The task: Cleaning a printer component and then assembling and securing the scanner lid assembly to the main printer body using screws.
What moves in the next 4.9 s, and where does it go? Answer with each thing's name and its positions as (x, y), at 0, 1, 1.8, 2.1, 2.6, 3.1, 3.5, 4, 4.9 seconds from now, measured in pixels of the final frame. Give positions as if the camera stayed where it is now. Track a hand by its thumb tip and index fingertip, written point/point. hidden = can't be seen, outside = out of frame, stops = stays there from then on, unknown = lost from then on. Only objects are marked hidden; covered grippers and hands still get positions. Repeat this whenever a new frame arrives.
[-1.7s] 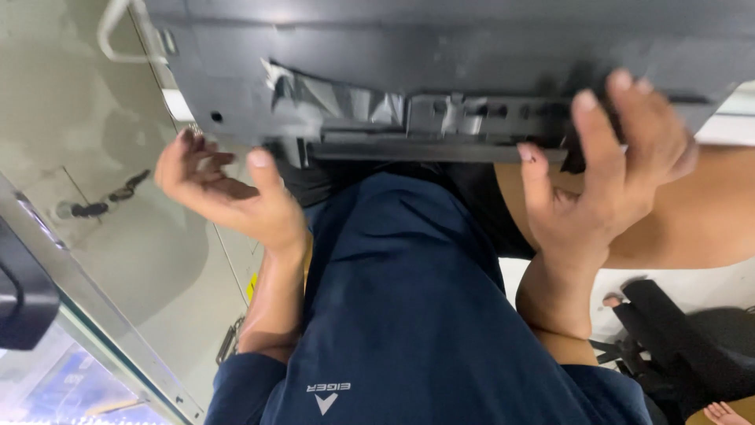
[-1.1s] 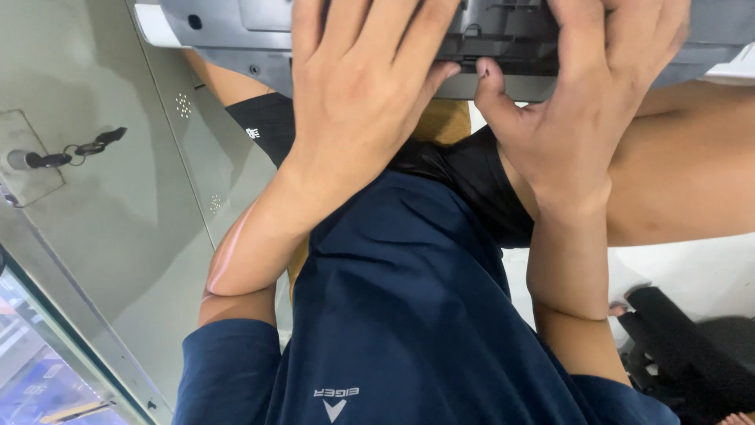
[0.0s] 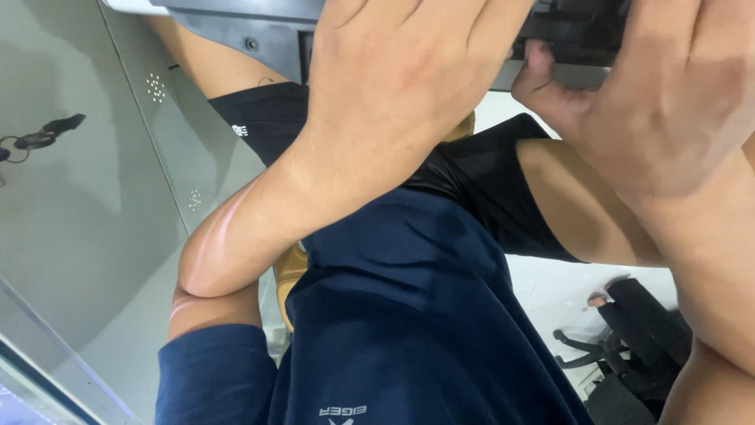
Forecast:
black scanner lid assembly: (413, 24) outside outside outside outside outside outside outside outside
left hand: outside/(482, 23) (447, 102)/outside outside (675, 143)/outside (555, 201)/(621, 158) outside outside outside outside
right hand: (536, 51)/outside outside outside outside outside outside outside outside outside

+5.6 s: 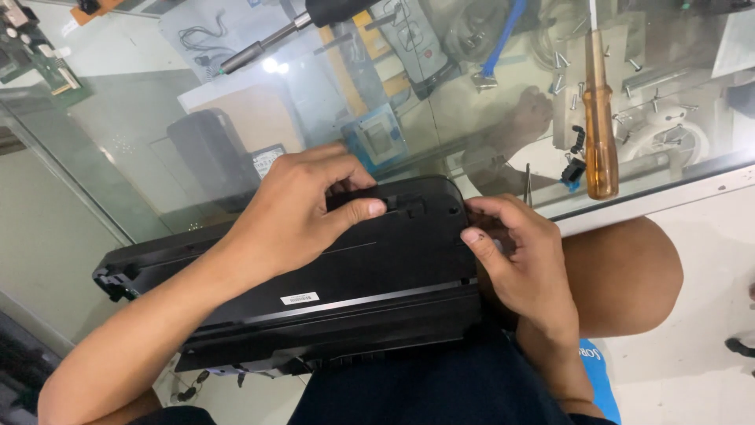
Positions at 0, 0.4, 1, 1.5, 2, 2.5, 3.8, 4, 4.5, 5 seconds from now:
black scanner lid assembly: (307, 283) (294, 277) (307, 281) (364, 212) (328, 245) (208, 356) (184, 381) (195, 371) (204, 360) (200, 360)
white ribbon cable: (164, 301) (164, 301) (164, 301) (164, 301) (164, 301) (164, 301) (180, 315) (180, 313) (178, 316) (185, 329)
left hand: (383, 208)/(371, 195) (379, 197)/(365, 194) (217, 146)/(211, 108) outside (259, 373)/(260, 340) (194, 374)/(186, 345) (157, 387)/(152, 373) (168, 376)/(161, 367) (178, 360)/(166, 361) (196, 357)/(189, 371)
right hand: (467, 230)/(468, 205) (464, 220)/(466, 201) (454, 190)/(456, 174) (468, 146)/(484, 164) (466, 147)/(478, 135) (156, 356)/(158, 347) (147, 350)/(148, 347) (152, 350)/(154, 346) (157, 349)/(152, 350) (124, 365)/(121, 353)

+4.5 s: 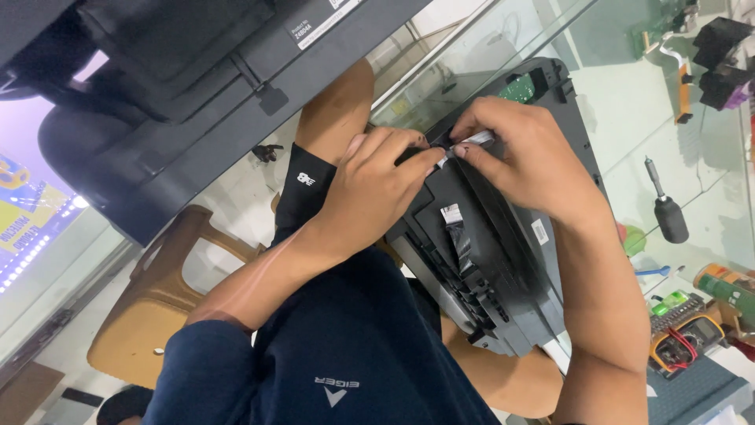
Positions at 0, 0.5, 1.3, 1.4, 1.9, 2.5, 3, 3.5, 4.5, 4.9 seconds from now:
black scanner lid assembly: (507, 218) (526, 222) (539, 230) (539, 230) (539, 230) (532, 228) (516, 229) stops
white ribbon cable: (466, 144) (467, 156) (455, 173) (453, 175) (480, 158) (516, 126) (525, 120) (514, 122) (514, 145) (519, 144)
left hand: (420, 161)/(440, 158) (406, 171)/(419, 182) (387, 199)/(397, 195) (396, 204)/(400, 193) (448, 185)/(457, 163) (456, 170)/(461, 145) (482, 142)/(488, 86) (493, 131)/(487, 77) (499, 103)/(482, 81) (485, 111)/(475, 95)
right hand: (456, 145)/(460, 141) (496, 139)/(488, 123) (487, 143)/(478, 133) (478, 143)/(471, 139) (485, 139)/(475, 137) (511, 123)/(513, 117) (498, 116)/(495, 107) (475, 144)/(487, 115) (483, 157)/(479, 134) (491, 133)/(484, 121)

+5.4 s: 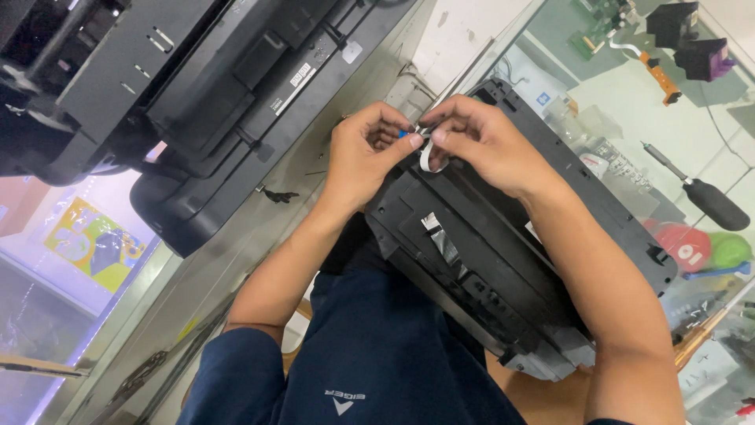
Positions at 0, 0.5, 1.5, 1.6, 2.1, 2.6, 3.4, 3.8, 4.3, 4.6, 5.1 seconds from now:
white ribbon cable: (426, 151) (437, 137) (448, 141) (448, 140) (441, 151) (440, 146) (433, 150) (432, 153) (408, 169) (404, 172) (415, 162)
left hand: (421, 136)/(411, 125) (428, 145)/(419, 121) (394, 173)/(393, 162) (392, 173)/(393, 161) (397, 173)/(394, 159) (396, 178)/(393, 164) (398, 173)/(397, 162) (402, 173)/(396, 164) (378, 178)/(385, 161) (370, 188)/(379, 172) (381, 194)/(398, 176)
right hand: (435, 141)/(425, 125) (439, 137)/(437, 131) (430, 148)/(429, 142) (426, 145)/(423, 142) (421, 158)/(424, 153) (416, 161)/(411, 153) (419, 164)/(414, 151) (413, 161)/(393, 145) (436, 154)/(426, 145) (431, 154)/(430, 155) (445, 128)/(432, 126)

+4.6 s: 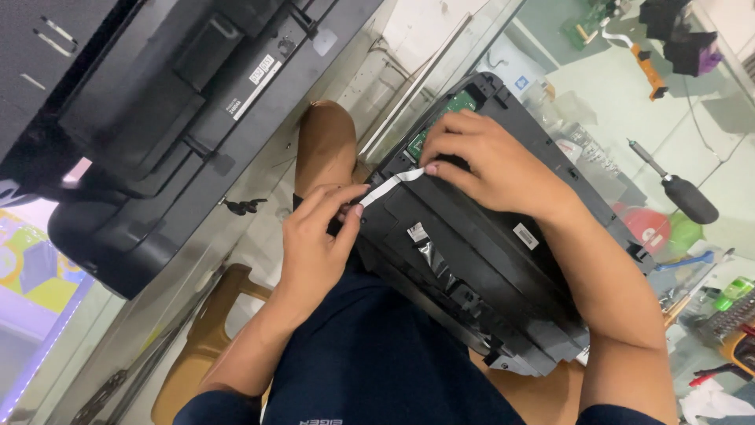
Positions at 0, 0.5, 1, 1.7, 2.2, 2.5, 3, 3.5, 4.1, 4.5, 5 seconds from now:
black scanner lid assembly: (505, 230) (505, 230) (505, 230) (505, 230) (505, 230) (503, 249) (508, 236) (509, 246) (506, 247) (508, 249) (515, 258)
white ribbon cable: (392, 183) (405, 173) (408, 174) (406, 179) (419, 162) (395, 197) (399, 186) (393, 182) stops
left hand: (357, 206)/(366, 188) (369, 214)/(388, 194) (401, 228)/(403, 187) (392, 224)/(398, 189) (390, 226)/(401, 197) (365, 233)/(383, 187) (378, 227)/(380, 213) (419, 269)/(441, 252) (414, 258)/(416, 259) (400, 255)/(406, 255) (384, 248)/(389, 240)
right hand: (425, 168)/(423, 167) (440, 137)/(425, 135) (421, 161)/(423, 160) (416, 175)/(421, 158) (417, 173)/(430, 151) (492, 181)/(493, 151) (623, 319)/(641, 292) (523, 358)/(535, 353) (548, 371)/(557, 361) (562, 395)/(575, 395) (556, 387)/(565, 383)

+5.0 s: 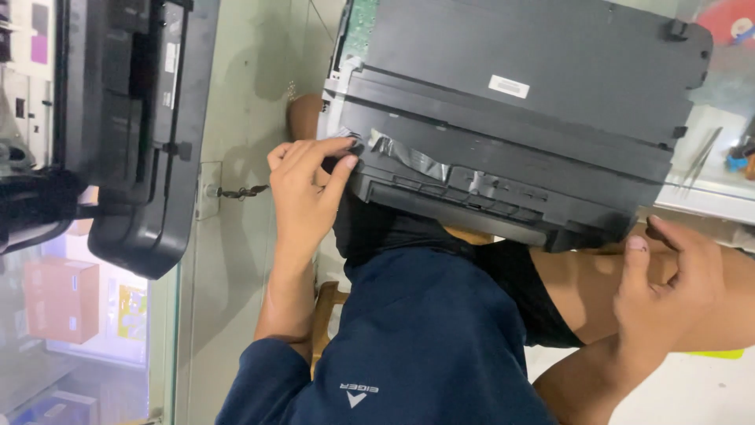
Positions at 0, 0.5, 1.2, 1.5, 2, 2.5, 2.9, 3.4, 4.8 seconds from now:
black scanner lid assembly: (507, 106) (506, 108) (508, 105) (509, 102) (511, 106) (519, 107) (523, 108) (498, 113) (476, 109)
left hand: (352, 156)/(353, 147) (429, 179)/(445, 168) (412, 184)/(449, 169) (420, 187)/(437, 171) (490, 201)/(517, 163) (488, 195)/(504, 158) (491, 197)/(499, 159) (318, 95)/(307, 56) (369, 52)/(359, 57)
right hand: (643, 232)/(654, 223) (562, 211)/(567, 201) (666, 265)/(679, 255) (682, 271)/(693, 262) (525, 208)/(536, 174) (534, 222)/(556, 179) (552, 226)/(582, 189) (673, 195)/(695, 176) (399, 44)/(392, 25)

